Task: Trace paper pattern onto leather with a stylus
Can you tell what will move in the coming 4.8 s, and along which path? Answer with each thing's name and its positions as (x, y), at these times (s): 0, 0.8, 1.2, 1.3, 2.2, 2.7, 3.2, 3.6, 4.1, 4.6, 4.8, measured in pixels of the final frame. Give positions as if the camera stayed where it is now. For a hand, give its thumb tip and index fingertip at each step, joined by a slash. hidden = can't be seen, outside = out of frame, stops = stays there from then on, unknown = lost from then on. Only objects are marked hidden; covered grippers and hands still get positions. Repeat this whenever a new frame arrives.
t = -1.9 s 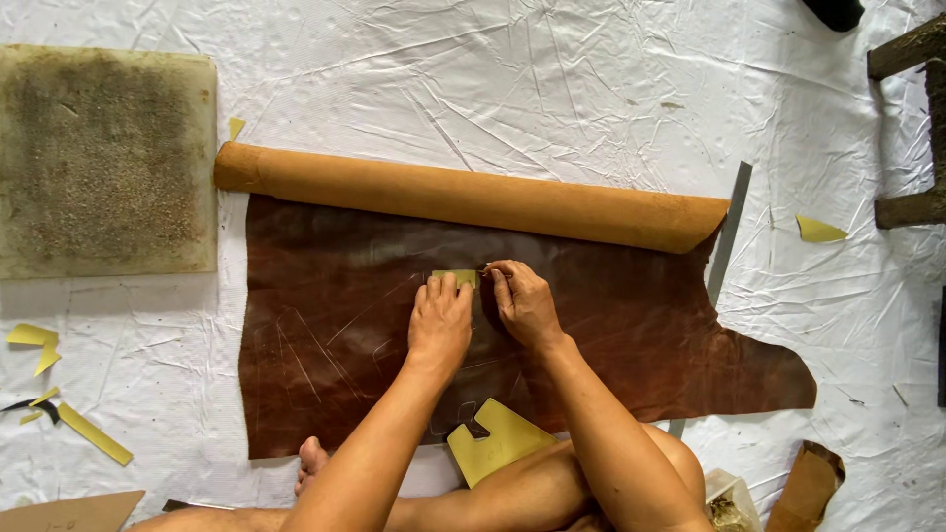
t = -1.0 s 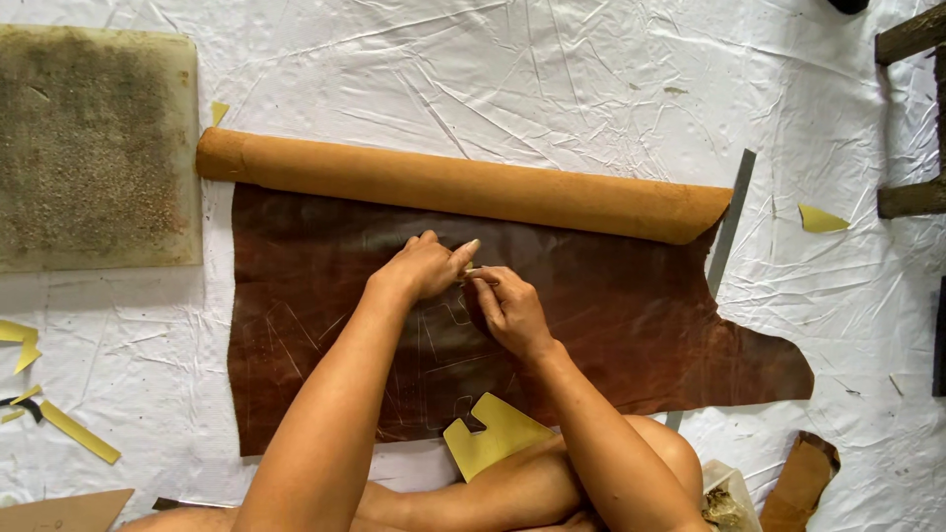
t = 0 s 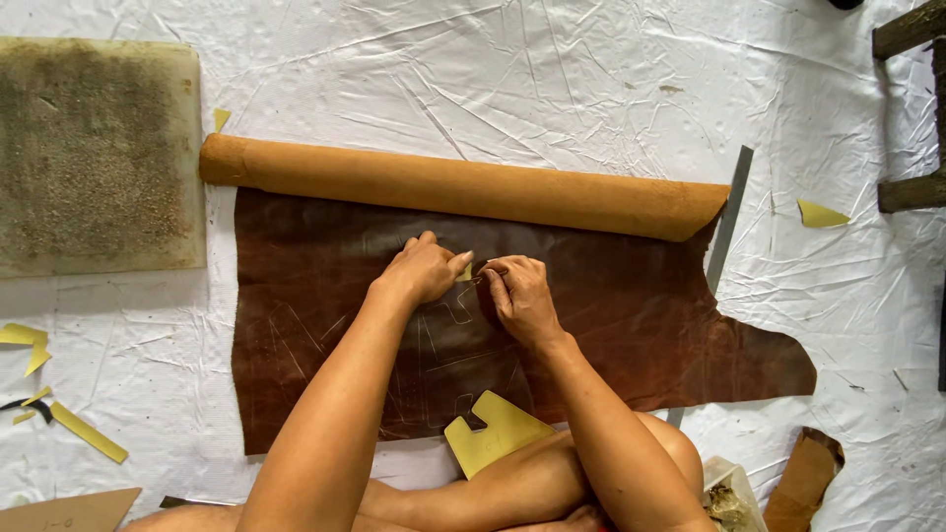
small yellow rectangular paper pattern: (463, 273) (449, 374) (407, 410) (405, 366) (321, 289) (327, 284) (326, 283) (327, 281) (328, 281) (328, 282) (318, 281)
thin metal stylus: (482, 272) hidden hidden hidden hidden hidden hidden hidden hidden (320, 276) (303, 285)
left hand: (468, 257)/(458, 274) (437, 373)/(435, 369) (377, 446)/(362, 405) (369, 412)/(353, 375) (358, 345)/(314, 288) (354, 349)/(314, 286) (360, 350)/(330, 296) (360, 351)/(331, 294) (357, 354)/(335, 290) stops
right hand: (488, 271)/(490, 284) (520, 397)/(513, 393) (427, 406)/(425, 397) (420, 374)/(419, 366) (351, 326)/(344, 292) (366, 342)/(345, 292) (369, 341)/(346, 292) (370, 340)/(348, 291) (372, 338)/(348, 290) (323, 270)/(319, 277) (310, 280)/(305, 279)

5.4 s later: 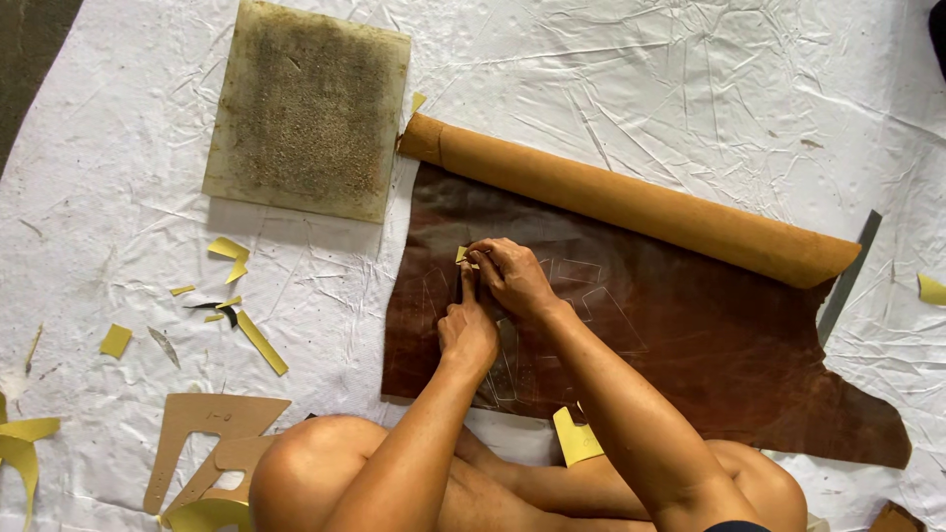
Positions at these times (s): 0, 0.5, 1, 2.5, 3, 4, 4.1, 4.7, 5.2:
small yellow rectangular paper pattern: (464, 256) (470, 258) (472, 259) (495, 258) (494, 259) (493, 262) (495, 265) (484, 262) (485, 262)
thin metal stylus: (470, 260) (467, 241) (476, 249) (493, 268) (491, 259) (551, 290) (545, 286) (499, 261) (497, 259)
left hand: (492, 314)/(467, 256) (497, 326)/(469, 262) (496, 327)/(483, 275) (487, 226)/(471, 260) (493, 224)/(461, 250) (465, 261)/(478, 268) (468, 266)/(480, 270) (495, 328)/(485, 272) (492, 332)/(485, 270)
right hand: (474, 255)/(468, 253) (475, 242)/(468, 240) (481, 253)/(477, 248) (498, 274)/(492, 267) (487, 270)/(484, 265) (563, 291)/(554, 287) (553, 289)/(544, 281) (501, 262)/(496, 260) (502, 258)/(498, 259)

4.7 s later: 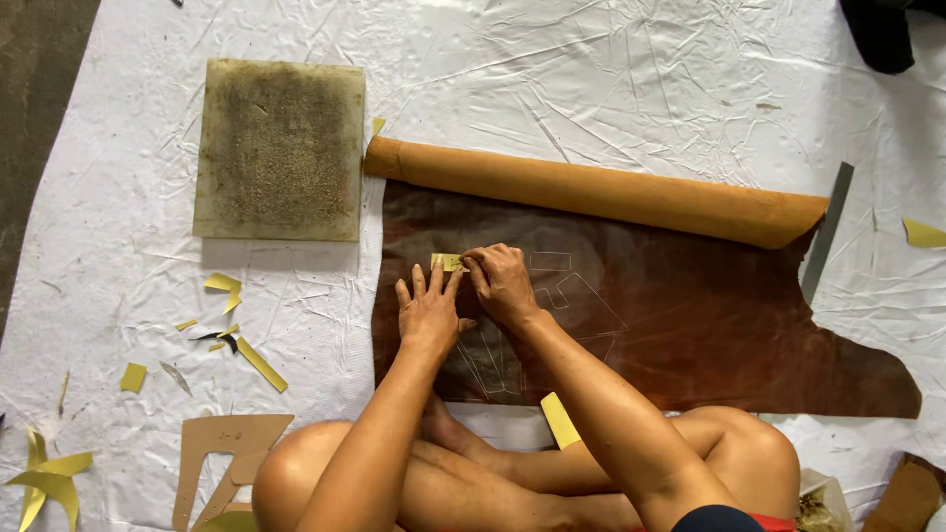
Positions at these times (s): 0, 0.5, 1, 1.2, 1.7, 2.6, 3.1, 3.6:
small yellow rectangular paper pattern: (449, 263) (450, 262) (450, 262) (450, 266) (454, 268) outside outside outside
large notched yellow paper pattern: (562, 421) (562, 421) (562, 421) (562, 421) (578, 423) outside outside outside
left hand: (473, 324)/(458, 272) (471, 328)/(458, 271) (472, 329)/(458, 273) (471, 329)/(458, 274) (447, 281)/(441, 264) outside/(467, 518) outside outside
right hand: (466, 261)/(462, 260) (466, 257)/(463, 259) (464, 257)/(461, 258) (465, 259)/(462, 260) (557, 382)/(566, 367) (534, 477)/(541, 478) (490, 476)/(483, 463) outside

